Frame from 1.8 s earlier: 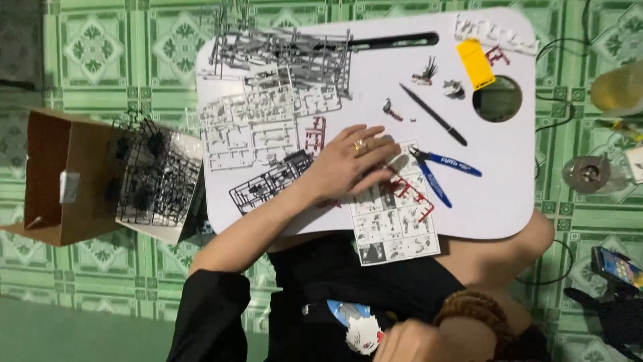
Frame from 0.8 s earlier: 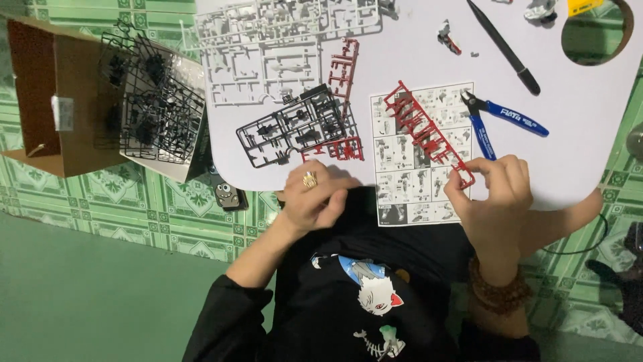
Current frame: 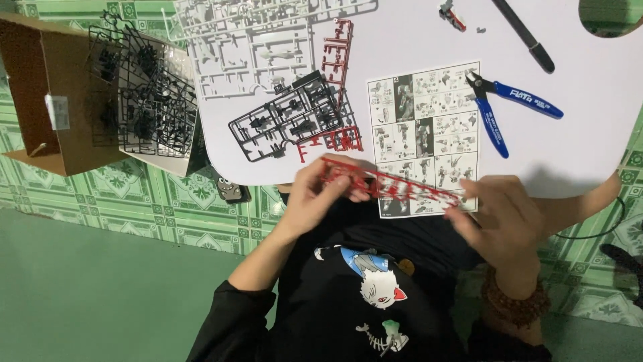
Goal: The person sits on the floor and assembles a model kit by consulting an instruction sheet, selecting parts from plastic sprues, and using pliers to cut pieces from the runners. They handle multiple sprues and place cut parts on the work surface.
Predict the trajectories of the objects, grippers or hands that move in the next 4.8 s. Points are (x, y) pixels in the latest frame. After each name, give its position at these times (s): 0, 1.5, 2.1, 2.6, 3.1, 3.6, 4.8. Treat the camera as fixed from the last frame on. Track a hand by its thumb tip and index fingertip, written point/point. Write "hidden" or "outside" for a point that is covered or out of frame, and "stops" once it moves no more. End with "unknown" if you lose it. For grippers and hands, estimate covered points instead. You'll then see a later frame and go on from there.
long red plastic sprue: (392, 186) (294, 141) (298, 139) (291, 134) (328, 145) (376, 150) (367, 145)
blue-handled cutting pliers: (499, 103) (499, 103) (499, 103) (499, 103) (499, 103) (499, 103) (569, 178)
left hand: (346, 180)/(358, 165) (252, 149)/(251, 127) (252, 147)/(252, 125) (245, 145)/(239, 122) (291, 150)/(286, 127) (332, 152)/(331, 124) (301, 150)/(331, 123)
right hand: (450, 200)/(460, 194) outside outside (546, 180)/(545, 169) (487, 152)/(536, 117) (485, 140)/(525, 101) (571, 198)/(580, 147)

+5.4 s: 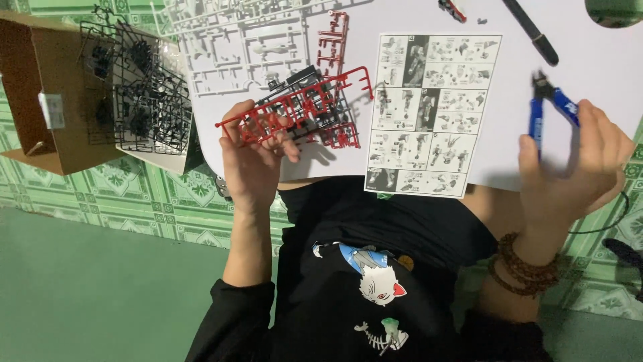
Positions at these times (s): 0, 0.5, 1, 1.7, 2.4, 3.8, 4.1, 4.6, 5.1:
long red plastic sprue: (295, 108) (311, 131) (375, 150) (359, 140) (273, 117) (262, 109) (255, 89) (249, 47) (269, 63)
blue-handled cutting pliers: (551, 105) (525, 116) stops
left hand: (226, 139)/(254, 103) (237, 145)/(270, 115) (302, 156)/(335, 130) (287, 151)/(325, 138) (208, 139)/(247, 121) (204, 135)/(234, 118) (192, 119)/(226, 100) (208, 67)/(202, 47) (241, 95)/(207, 67)
right hand: (521, 134)/(581, 112) (512, 129)/(566, 101) (503, 132)/(549, 104) (514, 134)/(556, 105) (420, 163)/(437, 135) (411, 165)/(414, 143) (415, 161)/(416, 146) (405, 170)/(405, 155) (426, 169)/(429, 154)

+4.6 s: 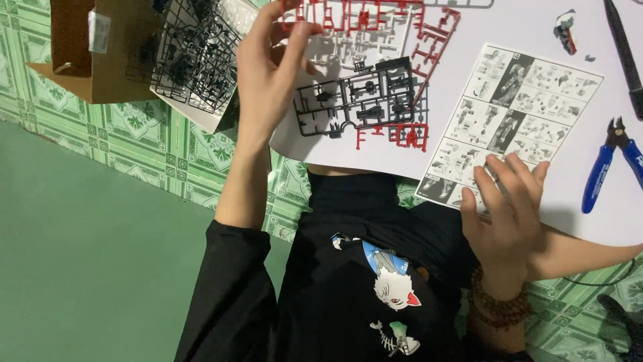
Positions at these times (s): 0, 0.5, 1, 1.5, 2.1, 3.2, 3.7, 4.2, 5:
long red plastic sprue: (352, 15) (356, 39) stops
black rectangular plastic sprue: (354, 99) (354, 99) (357, 109) (338, 58) (355, 44) stops
left hand: (304, 27)/(302, 3) (316, 65)/(291, 26) (345, 136)/(352, 85) (318, 80)/(326, 28) (357, 89)/(360, 74) (429, 152)/(432, 144) (448, 163)/(455, 150) (492, 176)/(509, 151) (492, 172)/(506, 150)
right hand: (467, 185)/(475, 171) (490, 189)/(500, 176) (488, 195)/(501, 180) (508, 211)/(521, 194) (502, 205)/(514, 189) (524, 184)/(526, 175) (514, 183)/(517, 169) (504, 171)/(510, 156) (505, 167)/(506, 154)

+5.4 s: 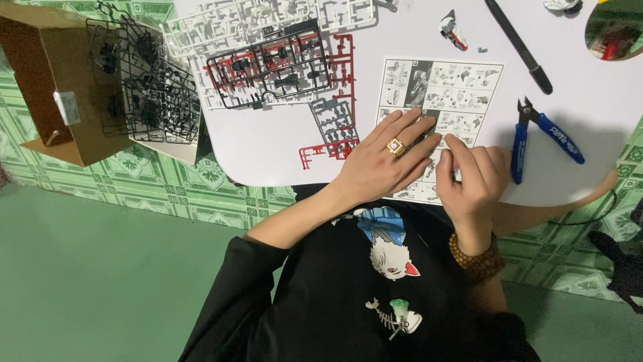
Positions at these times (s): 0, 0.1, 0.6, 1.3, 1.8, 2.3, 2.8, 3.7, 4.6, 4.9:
right hand: (446, 147)/(446, 133) (448, 146)/(446, 133) (448, 144)/(448, 131) (447, 148)/(447, 135) (446, 147)/(447, 135) (448, 146)/(448, 132) (448, 146)/(448, 133) (452, 146)/(453, 133) (468, 146)/(467, 133) (466, 147)/(466, 135)

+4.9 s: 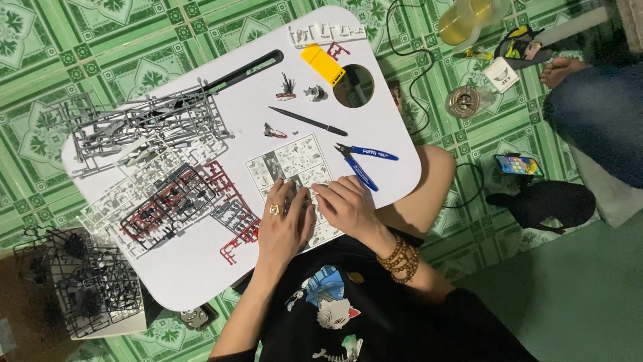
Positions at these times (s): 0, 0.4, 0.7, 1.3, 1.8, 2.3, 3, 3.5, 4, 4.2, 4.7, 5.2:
left hand: (313, 204)/(307, 189) (314, 204)/(306, 188) (314, 205)/(307, 189) (313, 205)/(307, 189) (308, 205)/(300, 188) (304, 202)/(296, 187) (303, 204)/(295, 189) (303, 228)/(302, 221) (291, 265)/(291, 263) (295, 294)/(290, 295) (265, 324)/(277, 299) (281, 318)/(298, 298)
right hand: (317, 193)/(312, 187) (316, 193)/(312, 187) (317, 193)/(313, 187) (317, 193)/(312, 187) (314, 194)/(308, 187) (309, 193)/(304, 187) (308, 195)/(304, 189) (309, 192)/(304, 187) (332, 204)/(324, 199) (343, 237)/(337, 234) (413, 282)/(387, 266) (391, 289)/(370, 276)

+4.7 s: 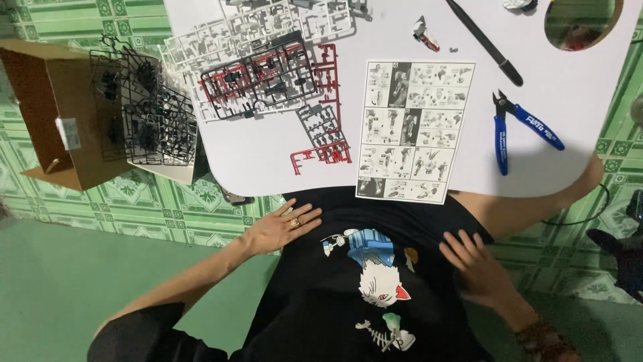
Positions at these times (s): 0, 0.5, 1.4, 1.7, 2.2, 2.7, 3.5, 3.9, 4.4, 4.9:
left hand: (298, 235)/(320, 220) (313, 236)/(337, 227) (326, 217)/(343, 213) (328, 219)/(345, 212) (327, 222)/(344, 214) (329, 223)/(343, 216) (333, 209)/(346, 205) (335, 207)/(346, 204) (333, 206)/(347, 203) (335, 200)/(351, 194)
right hand: (456, 271)/(441, 245) (428, 264)/(414, 243) (428, 243)/(416, 225) (428, 244)/(422, 231) (428, 241)/(418, 223) (428, 241)/(419, 224) (425, 233)/(417, 213) (428, 234)/(422, 214) (431, 231)/(423, 212) (430, 214)/(420, 203)

